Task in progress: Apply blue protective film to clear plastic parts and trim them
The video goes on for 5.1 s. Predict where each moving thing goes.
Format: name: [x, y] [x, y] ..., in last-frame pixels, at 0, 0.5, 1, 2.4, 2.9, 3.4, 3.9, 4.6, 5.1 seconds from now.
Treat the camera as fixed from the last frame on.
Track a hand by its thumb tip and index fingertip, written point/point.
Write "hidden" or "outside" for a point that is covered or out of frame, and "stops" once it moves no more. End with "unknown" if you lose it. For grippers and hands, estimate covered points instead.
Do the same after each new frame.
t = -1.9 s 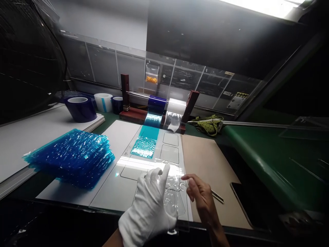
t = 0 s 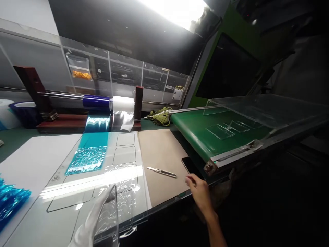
slim metal trimming knife: [162, 172] [152, 178] [117, 245] [169, 171] stops
clear plastic panel: [107, 234] [99, 236] outside outside outside outside outside outside hidden
right hand: [188, 176]/[187, 178] [150, 181]/[146, 183] outside [150, 188]/[150, 185] outside outside outside outside outside

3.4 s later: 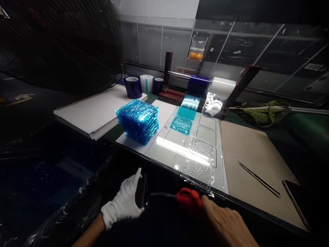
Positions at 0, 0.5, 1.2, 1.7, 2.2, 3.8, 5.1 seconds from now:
red air blow gun: [188, 199] [195, 202] [185, 204] [190, 195] [178, 202] hidden hidden
clear plastic panel: [143, 191] [143, 197] [132, 182] [126, 192] [131, 194] [192, 161] [201, 154]
left hand: [142, 206]/[138, 169] [140, 205]/[143, 175] [125, 169]/[136, 177] [123, 176]/[139, 172] [104, 192]/[153, 174] [197, 150]/[186, 129] [180, 127]/[167, 119]
right hand: [214, 215]/[198, 197] [222, 213]/[206, 198] [214, 208]/[200, 202] [213, 216]/[199, 199] [181, 207]/[177, 193] [184, 170]/[209, 150] [214, 139]/[220, 117]

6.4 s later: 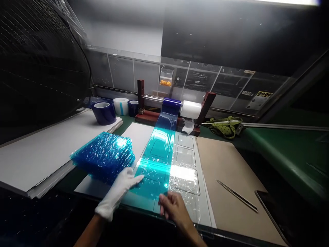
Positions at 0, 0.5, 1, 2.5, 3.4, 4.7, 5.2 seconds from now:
slim metal trimming knife: [238, 196] [238, 196] [227, 187] [232, 207] [207, 233] [220, 198] [177, 159]
clear protective film strip: [185, 175] [185, 175] [185, 175] [185, 175] [186, 187] [192, 158] [192, 158]
left hand: [146, 175]/[137, 173] [131, 205]/[113, 215] [137, 195]/[136, 186] [178, 221]/[181, 203] [172, 211]/[179, 208] [161, 151]/[158, 145] [173, 163]/[171, 160]
right hand: [160, 193]/[159, 206] [149, 227]/[145, 243] [230, 185]/[230, 188] [232, 203]/[228, 204] [214, 233]/[214, 236] [218, 197]/[216, 197] [179, 158]/[181, 159]

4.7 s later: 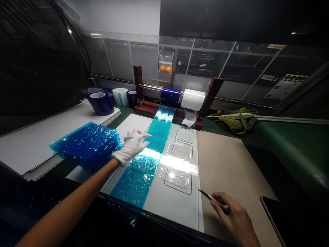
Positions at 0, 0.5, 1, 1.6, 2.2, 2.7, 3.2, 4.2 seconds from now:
slim metal trimming knife: [213, 200] [172, 153] [219, 168] [197, 192] [212, 195] [196, 188] [181, 182] [187, 190]
clear plastic panel: [178, 175] [178, 175] [178, 175] [178, 179] [154, 135] [155, 132] [157, 139] [157, 139]
left hand: [151, 144]/[150, 138] [166, 158]/[164, 154] unknown
right hand: [210, 200]/[208, 199] [173, 153]/[175, 153] [209, 164]/[208, 171] [195, 191]/[196, 196] [212, 196]/[210, 201] unknown

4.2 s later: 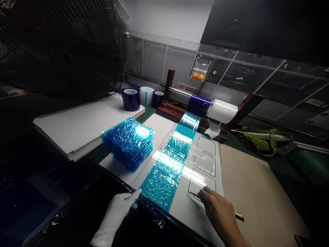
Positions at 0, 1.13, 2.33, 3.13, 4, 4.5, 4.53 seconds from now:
slim metal trimming knife: [216, 205] hidden [209, 178] [187, 177] [229, 199] [242, 190] [242, 188]
clear plastic panel: [169, 167] [169, 167] [169, 167] hidden [133, 120] [132, 134] [132, 134]
blue protective film strip: [172, 159] [182, 139] stops
left hand: [141, 191]/[133, 209] [119, 148]/[108, 143] [177, 177]/[167, 151] unknown

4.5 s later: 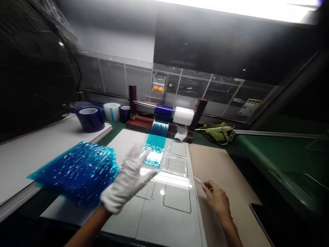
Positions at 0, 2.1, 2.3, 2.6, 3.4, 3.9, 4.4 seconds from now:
slim metal trimming knife: [202, 184] outside outside outside hidden hidden hidden
right hand: [204, 186]/[202, 188] outside unknown

